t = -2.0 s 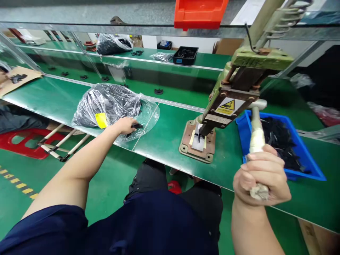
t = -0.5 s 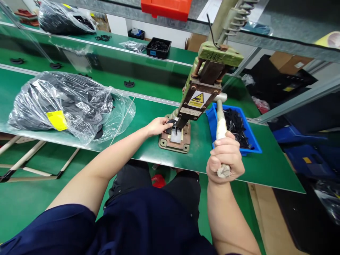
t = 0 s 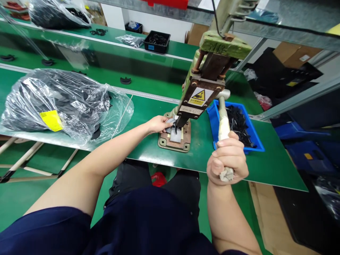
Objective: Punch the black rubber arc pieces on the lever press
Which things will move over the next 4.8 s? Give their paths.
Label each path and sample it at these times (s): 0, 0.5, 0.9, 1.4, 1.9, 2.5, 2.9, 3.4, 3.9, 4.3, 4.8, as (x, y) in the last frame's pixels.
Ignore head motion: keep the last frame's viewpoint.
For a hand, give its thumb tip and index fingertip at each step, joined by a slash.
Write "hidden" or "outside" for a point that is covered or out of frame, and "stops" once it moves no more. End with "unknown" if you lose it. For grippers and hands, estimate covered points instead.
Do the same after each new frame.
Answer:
tape-wrapped press lever: (225, 130) (236, 128) (322, 90) stops
black rubber arc piece: (170, 123) (169, 123) (157, 129) (161, 145) (176, 156) (155, 121) (164, 89) stops
black rubber arc piece: (176, 129) (176, 129) (171, 131) (172, 144) hidden hidden hidden hidden hidden hidden hidden
left hand: (175, 125)/(170, 127) (175, 124)/(169, 128) (170, 126)/(163, 132) (171, 140)/(163, 145) (179, 143)/(166, 149) (157, 118)/(153, 122) (158, 93)/(156, 97) (151, 119)/(151, 125) (154, 122)/(153, 128) (153, 122)/(152, 127) (168, 146)/(167, 145)
right hand: (216, 159)/(216, 162) (242, 152)/(238, 153) (230, 122)/(262, 103) (175, 148)/(175, 143) (177, 153)/(176, 150) (189, 156)/(189, 150) (204, 159)/(203, 155) (232, 131)/(236, 129) (226, 132)/(231, 128) (231, 132)/(236, 130) (202, 157)/(203, 153)

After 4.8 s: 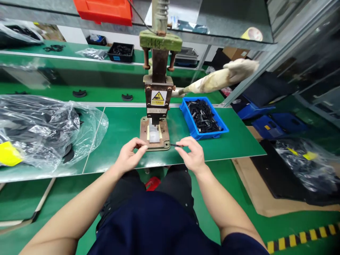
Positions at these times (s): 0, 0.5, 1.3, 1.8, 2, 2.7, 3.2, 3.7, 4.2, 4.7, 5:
tape-wrapped press lever: (218, 80) (218, 80) (217, 80) (188, 124) (186, 121) (184, 119) (184, 118) (184, 120) (184, 120) stops
small black strip clip: (176, 145) (159, 156) (151, 129) (153, 128) (151, 128) (151, 127) (151, 127) (151, 127) (151, 127) hidden hidden
black rubber arc piece: hidden hidden hidden hidden hidden hidden (77, 138) (84, 134) (101, 127) (144, 125) (149, 126)
left hand: (145, 147)/(145, 146) (158, 162)/(158, 155) (149, 129)/(148, 129) (151, 129)/(153, 130) (145, 130)/(147, 128) (59, 143)/(60, 143) (81, 144)/(77, 142) (91, 140)/(89, 132) (111, 132)/(100, 134) (150, 127)/(143, 127) (156, 127)/(149, 127)
right hand: (177, 149)/(177, 145) (164, 160)/(162, 155) (243, 90)/(235, 59) (178, 140)/(184, 144) (178, 144)/(182, 146) (178, 142)/(180, 144) (178, 141)/(180, 144) (177, 143)/(181, 145) stops

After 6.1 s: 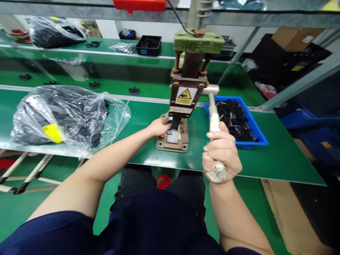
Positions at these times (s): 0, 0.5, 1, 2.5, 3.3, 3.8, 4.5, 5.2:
tape-wrapped press lever: (215, 127) (214, 125) (212, 124) (212, 126) (213, 126) (252, 98) (290, 76) (290, 76)
black rubber arc piece: (169, 128) (170, 128) (170, 128) (170, 128) (170, 128) (170, 128) (166, 132) (170, 154)
black rubber arc piece: hidden hidden (98, 135) (169, 121) (168, 123) (171, 123) (165, 127) (167, 147)
left hand: (175, 126)/(173, 126) (111, 133)/(108, 132) (96, 140)/(95, 132) (170, 125)/(165, 125) (171, 127)/(166, 125) (173, 125)/(172, 124) (164, 127)/(160, 130) (172, 145)/(167, 149)
right hand: (204, 154)/(206, 156) (203, 153)/(207, 154) (201, 151)/(207, 154) (204, 153)/(207, 156) (206, 152)/(207, 156) (250, 107)/(278, 79) (184, 142)/(190, 133) (171, 157)/(171, 152)

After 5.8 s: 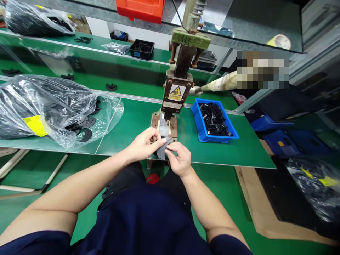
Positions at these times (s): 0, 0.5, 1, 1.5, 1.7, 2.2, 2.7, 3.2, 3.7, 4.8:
tape-wrapped press lever: (239, 79) (239, 79) (239, 79) (239, 79) (239, 79) (239, 79) (239, 79) (239, 79) (239, 79) (200, 119)
black rubber arc piece: (165, 145) (143, 117) (141, 90) stops
small black strip clip: hidden hidden hidden hidden hidden (210, 121) (174, 152) (157, 163) (155, 131) (164, 124)
left hand: (166, 141)/(160, 142) (143, 111)/(139, 116) (147, 102)/(147, 104) (145, 128)/(142, 129) (146, 128)/(142, 130) (145, 127)/(141, 129) (146, 145)/(145, 142) (151, 170)/(154, 165) (152, 134)/(155, 132) (158, 124)/(161, 123)
right hand: (166, 153)/(166, 149) (178, 151)/(176, 146) (200, 145)/(198, 144) (215, 124)/(219, 122) (211, 122)/(216, 119) (211, 121)/(211, 119) (171, 157)/(171, 152) (156, 168)/(155, 164) (202, 132)/(216, 116) (189, 143)/(193, 147)

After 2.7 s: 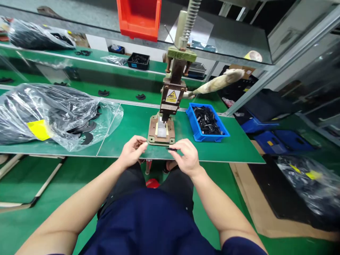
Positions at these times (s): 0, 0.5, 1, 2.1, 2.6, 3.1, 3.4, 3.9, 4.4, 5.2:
tape-wrapped press lever: (217, 84) (217, 84) (217, 84) (194, 117) stops
small black strip clip: (173, 149) (158, 159) (154, 132) (162, 126) (162, 125) (162, 125) (162, 125) (162, 125) (162, 125) hidden
black rubber arc piece: hidden hidden hidden hidden hidden (104, 115) (112, 121) (120, 121) (132, 132) (159, 120)
left hand: (147, 144)/(145, 141) (153, 164)/(155, 159) (152, 134)/(154, 132) (157, 126)/(159, 125) (93, 115)/(92, 109) (104, 117)/(107, 114) (108, 119)/(109, 118) (121, 117)/(118, 116) (133, 132)/(133, 133) (164, 122)/(157, 123)
right hand: (170, 152)/(171, 148) (157, 163)/(156, 159) (196, 127)/(206, 113) (186, 138)/(189, 142) unknown

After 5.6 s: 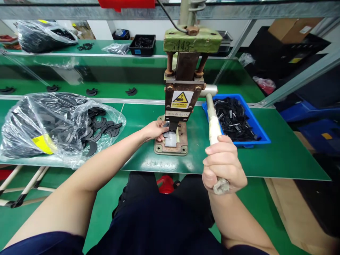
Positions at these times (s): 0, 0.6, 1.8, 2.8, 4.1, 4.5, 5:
tape-wrapped press lever: (215, 132) (214, 129) (214, 129) (213, 131) (213, 130) (269, 71) (288, 74)
black rubber arc piece: (165, 126) (168, 130) (168, 130) (168, 130) (168, 130) (162, 134) (156, 152)
black rubber arc piece: hidden hidden (97, 118) (160, 125) (163, 126) (157, 132) (150, 149)
left hand: (174, 129)/(167, 129) (158, 135)/(159, 131) (103, 122)/(100, 117) (164, 128)/(159, 130) (169, 127)/(162, 130) (161, 129)/(156, 134) (154, 147)/(148, 151)
right hand: (207, 169)/(208, 171) (204, 164)/(210, 168) (203, 162)/(208, 168) (205, 167)/(207, 171) (206, 167)/(209, 169) (250, 114)/(319, 61) (161, 155)/(161, 150)

